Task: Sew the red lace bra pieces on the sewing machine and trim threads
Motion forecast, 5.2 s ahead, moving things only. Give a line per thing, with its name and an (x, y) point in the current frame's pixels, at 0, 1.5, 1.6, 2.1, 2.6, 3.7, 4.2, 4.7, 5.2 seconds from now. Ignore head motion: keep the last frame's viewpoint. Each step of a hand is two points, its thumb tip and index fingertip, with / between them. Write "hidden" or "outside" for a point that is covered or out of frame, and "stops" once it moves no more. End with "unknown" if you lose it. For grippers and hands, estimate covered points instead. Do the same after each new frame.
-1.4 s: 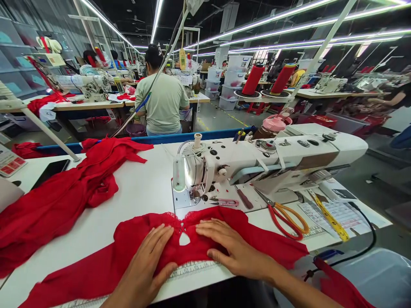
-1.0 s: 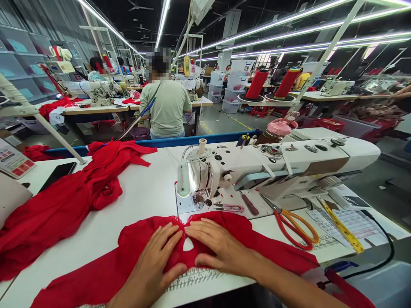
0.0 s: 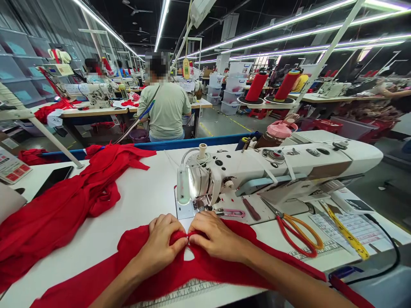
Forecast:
red lace bra: (188, 252) (189, 244) stops
left hand: (185, 236)/(182, 239) (181, 253)/(182, 223) (181, 252)/(182, 223) (181, 253)/(182, 223) (180, 253)/(182, 223) (180, 256)/(182, 224) (178, 254)/(182, 225) (178, 259)/(182, 225) (178, 262)/(181, 224)
right hand: (191, 237)/(193, 238) (201, 272)/(190, 223) (201, 276)/(191, 224) (199, 270)/(190, 224) (200, 269)/(190, 222) (198, 270)/(190, 224) (198, 275)/(189, 223) stops

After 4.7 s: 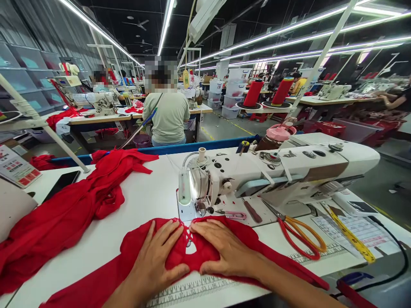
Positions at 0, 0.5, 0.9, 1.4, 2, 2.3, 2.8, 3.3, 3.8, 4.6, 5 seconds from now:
left hand: (181, 261)/(184, 227) (181, 264)/(183, 226) (181, 262)/(184, 226) (182, 261)/(183, 227) (189, 268)/(193, 246) outside/(210, 269) outside/(209, 267) (188, 259)/(188, 229) (184, 262)/(185, 228) stops
right hand: (201, 275)/(191, 227) (202, 278)/(191, 227) (201, 272)/(191, 226) (202, 273)/(192, 226) (204, 254)/(192, 232) (201, 248)/(202, 253) (199, 241)/(201, 246) (199, 272)/(192, 232) stops

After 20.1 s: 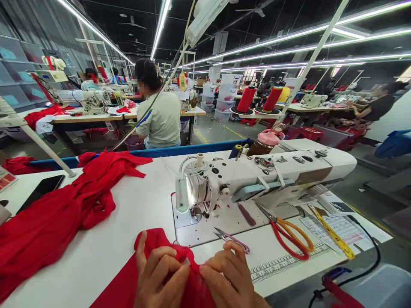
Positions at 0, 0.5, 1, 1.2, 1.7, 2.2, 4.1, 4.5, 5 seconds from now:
red lace bra: (164, 267) (168, 266) (172, 262) (171, 255) (160, 245) (163, 246) (102, 249) (130, 233) (141, 235)
left hand: (180, 266)/(189, 271) (188, 282)/(191, 271) (182, 255)/(188, 255) (182, 242)/(186, 246) (178, 251)/(184, 254) (180, 249)/(184, 253) unknown
right hand: (215, 267)/(203, 273) (218, 272)/(207, 271) (212, 249)/(203, 245) (200, 245)/(193, 250) (195, 243)/(193, 246) (198, 245)/(196, 249) (130, 218)/(121, 220) (174, 230)/(174, 238) (202, 235)/(191, 233)

